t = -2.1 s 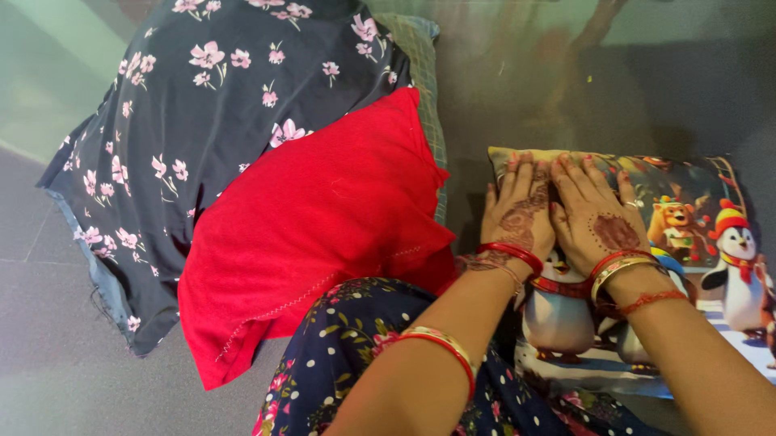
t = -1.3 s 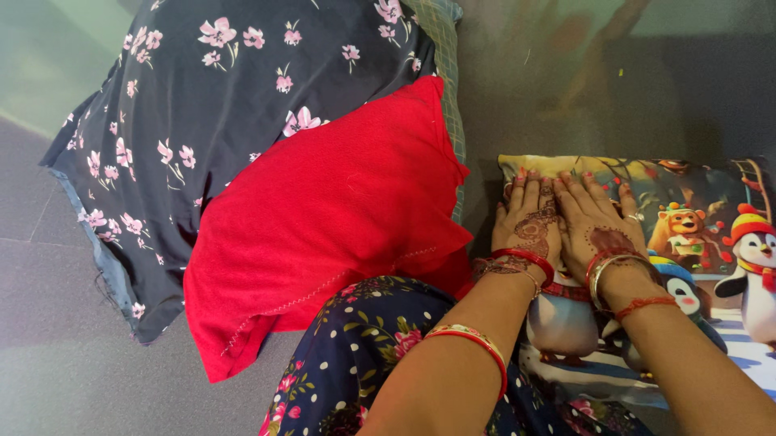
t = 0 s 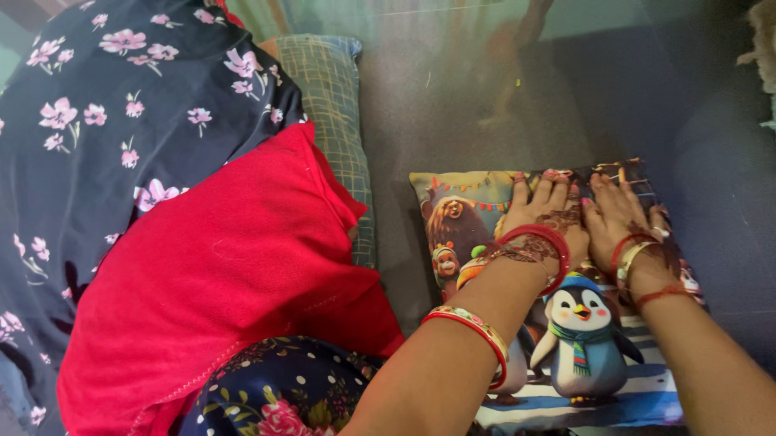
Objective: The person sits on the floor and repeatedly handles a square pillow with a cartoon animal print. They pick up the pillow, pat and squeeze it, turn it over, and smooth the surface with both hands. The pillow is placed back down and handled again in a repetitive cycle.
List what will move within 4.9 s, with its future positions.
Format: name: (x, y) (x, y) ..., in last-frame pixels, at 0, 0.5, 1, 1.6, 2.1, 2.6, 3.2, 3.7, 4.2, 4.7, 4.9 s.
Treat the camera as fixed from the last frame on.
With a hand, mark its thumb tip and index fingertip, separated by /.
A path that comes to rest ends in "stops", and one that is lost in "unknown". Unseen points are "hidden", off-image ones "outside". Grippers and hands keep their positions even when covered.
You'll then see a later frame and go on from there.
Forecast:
square cartoon animal print pillow: (555, 286) (555, 286) (555, 286) (588, 299) (730, 400) (692, 392) (689, 392) (701, 379) (664, 320) (647, 278) (675, 264)
left hand: (581, 225)/(574, 189) (578, 262)/(574, 203) (502, 300)/(450, 270) (505, 289)/(483, 276) (524, 272)/(568, 243) (679, 302)/(732, 226) (721, 347)/(714, 239) (693, 381)/(651, 184) (510, 212)/(500, 170) (424, 206)/(468, 195) (433, 208)/(466, 190)
right hand: (589, 204)/(599, 175) (599, 229)/(618, 185) outside/(486, 370) (506, 410)/(515, 346) unknown

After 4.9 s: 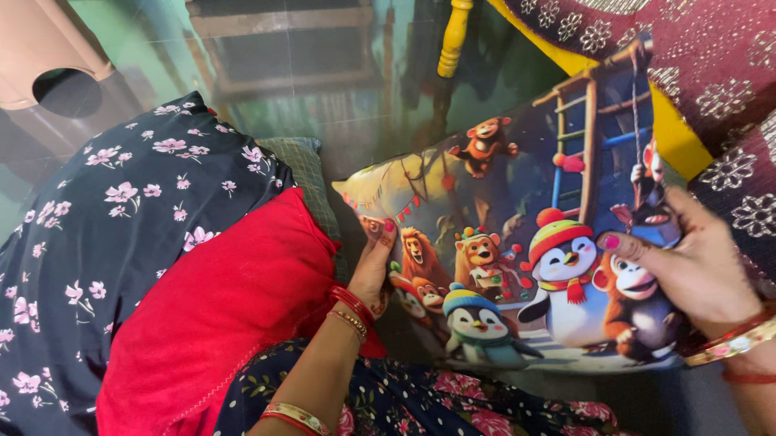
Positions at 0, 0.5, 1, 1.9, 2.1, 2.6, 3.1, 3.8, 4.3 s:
square cartoon animal print pillow: (519, 236) (531, 229) (518, 266) (504, 280) (503, 274) (538, 251) (524, 263) (519, 272) (506, 269)
left hand: (388, 223)/(406, 217) (436, 216)/(400, 188) (424, 209)/(418, 182) (478, 232)/(437, 180) (453, 223)/(431, 183) (369, 216)/(392, 214) (385, 252)/(402, 257) (383, 243)/(355, 238) (467, 301)/(421, 222)
right hand: (607, 237)/(618, 199) (587, 247)/(630, 206) (578, 246)/(588, 225) (598, 313)/(619, 268) (622, 324)/(625, 286) (619, 168)/(627, 154) (542, 180)/(546, 169) (517, 202)/(525, 190) (516, 266)/(535, 198)

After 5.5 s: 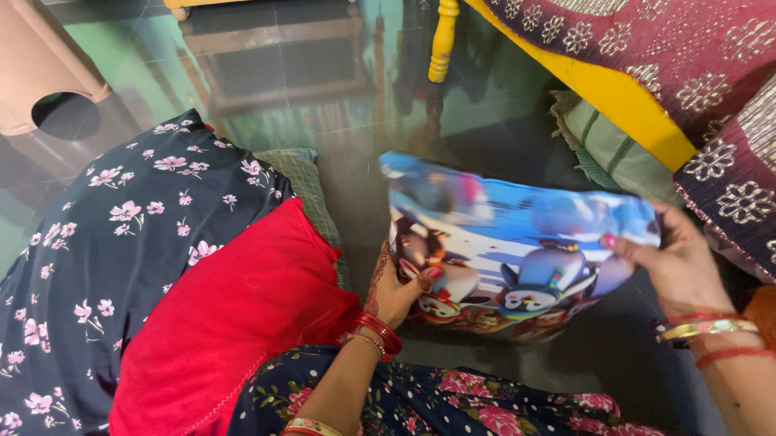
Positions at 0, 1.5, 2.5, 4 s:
square cartoon animal print pillow: (509, 252) (503, 273) (516, 253) (497, 243)
left hand: (437, 273)/(403, 239) (463, 315)/(424, 224) (456, 297)/(417, 225) (455, 286)/(395, 217)
right hand: (610, 243)/(627, 211) (504, 225)/(500, 202) (605, 285)/(606, 212) (513, 184)/(510, 164)

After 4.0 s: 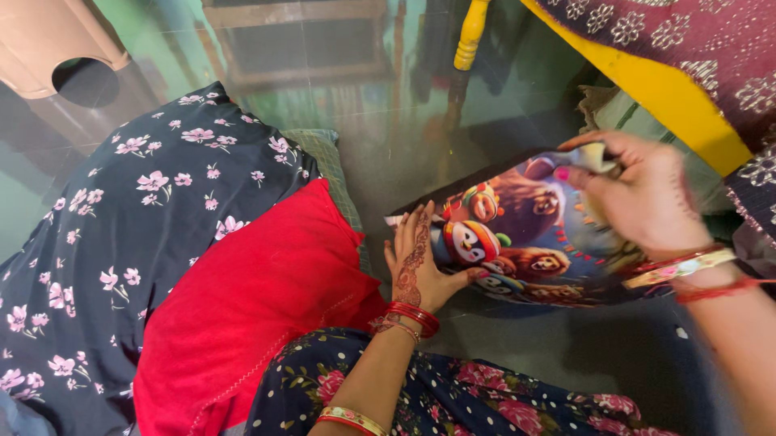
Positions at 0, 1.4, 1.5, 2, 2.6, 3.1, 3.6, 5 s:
square cartoon animal print pillow: (536, 236) (532, 232) (541, 227) (549, 259) (541, 253) (535, 249) (537, 254) (560, 268)
left hand: (484, 277)/(427, 203) (462, 254)/(403, 200) (463, 259)/(405, 209) (488, 281)/(417, 202) (492, 289)/(440, 207) (489, 284)/(440, 210) (481, 278)/(442, 211) (471, 315)/(443, 289)
right hand: (563, 175)/(561, 154) (614, 240)/(640, 181) (622, 223)/(646, 166) (542, 214)/(553, 177) (533, 205)/(541, 170) (577, 265)/(602, 185) (608, 299)/(629, 214) (577, 213)/(608, 153)

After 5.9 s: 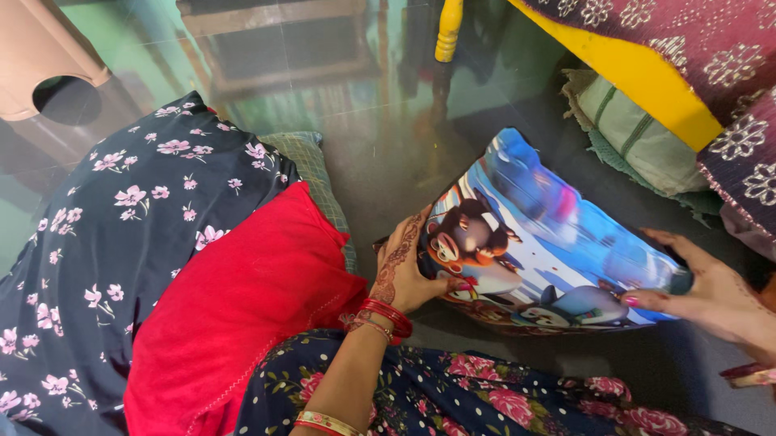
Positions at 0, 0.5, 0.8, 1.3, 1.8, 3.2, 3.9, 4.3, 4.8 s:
square cartoon animal print pillow: (533, 242) (533, 242) (550, 236) (522, 239) (521, 242) (524, 244) (549, 255) (535, 258) (547, 263)
left hand: (461, 285)/(428, 207) (454, 279)/(425, 211) (452, 272)/(418, 219) (464, 307)/(447, 299) (466, 303)/(458, 298) (461, 268)/(409, 202) (449, 249)/(400, 224) (434, 242)/(414, 243) (445, 246)/(409, 213)
right hand: (626, 301)/(648, 233) (639, 295)/(641, 265) (640, 258)/(659, 231) (548, 196)/(570, 155) (534, 197)/(560, 166) (624, 301)/(643, 236) (591, 194)/(611, 159) (575, 189)/(592, 177) (559, 207)/(570, 189)

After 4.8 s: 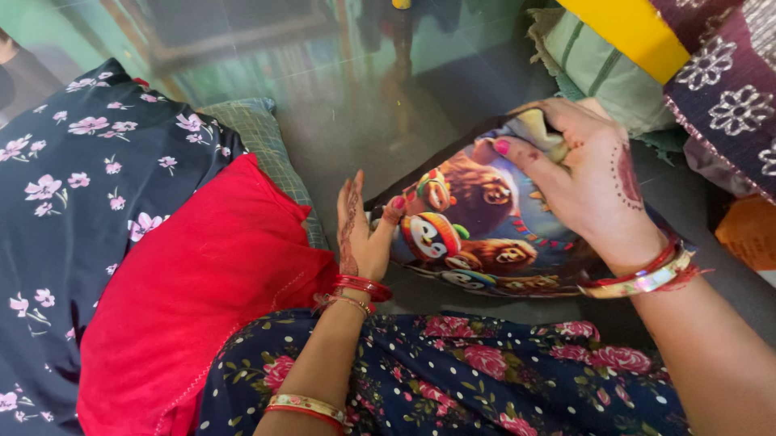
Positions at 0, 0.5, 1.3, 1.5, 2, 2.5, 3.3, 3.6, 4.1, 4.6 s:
square cartoon animal print pillow: (503, 212) (485, 202) (483, 181) (508, 162) (504, 180) (479, 196) (513, 191) (482, 220) (479, 219) (528, 206)
left hand: (397, 207)/(357, 176) (418, 220)/(382, 176) (365, 198)/(362, 180) (354, 199)/(362, 187) (346, 189)/(319, 187) (347, 183)/(335, 185) (362, 189)/(358, 185) (362, 203)/(353, 186) (371, 186)/(374, 178) (383, 199)/(362, 203)
right hand: (506, 148)/(517, 125) (512, 233)/(538, 127) (596, 194)/(628, 151) (622, 143)/(678, 86) (562, 119)/(589, 88) (518, 159)/(538, 114) (550, 203)/(603, 125) (489, 238)/(509, 136) (490, 241)/(510, 161) (585, 216)/(602, 179)

